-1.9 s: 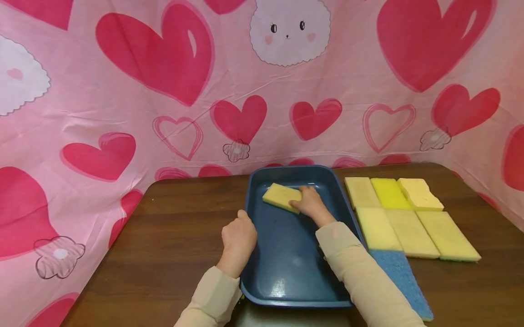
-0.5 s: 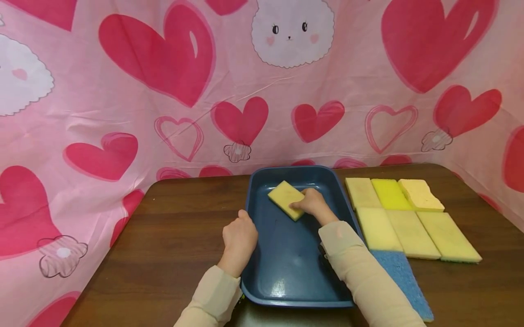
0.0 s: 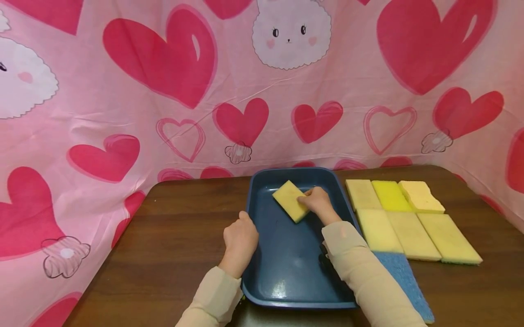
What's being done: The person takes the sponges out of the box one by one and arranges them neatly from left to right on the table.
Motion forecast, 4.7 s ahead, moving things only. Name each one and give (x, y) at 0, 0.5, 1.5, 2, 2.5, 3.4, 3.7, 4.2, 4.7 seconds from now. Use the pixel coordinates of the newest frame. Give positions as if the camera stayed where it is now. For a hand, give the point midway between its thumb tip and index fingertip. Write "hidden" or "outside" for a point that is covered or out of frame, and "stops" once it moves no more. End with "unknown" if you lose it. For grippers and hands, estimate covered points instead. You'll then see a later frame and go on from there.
yellow rectangular sponge: (292, 201) (295, 197) (298, 180) (311, 177) (322, 175) (339, 184) (349, 189) (365, 199) (376, 208)
right hand: (302, 200) (305, 198) (309, 181) (321, 179) (334, 178) (352, 187) (364, 194) (382, 204) (394, 211)

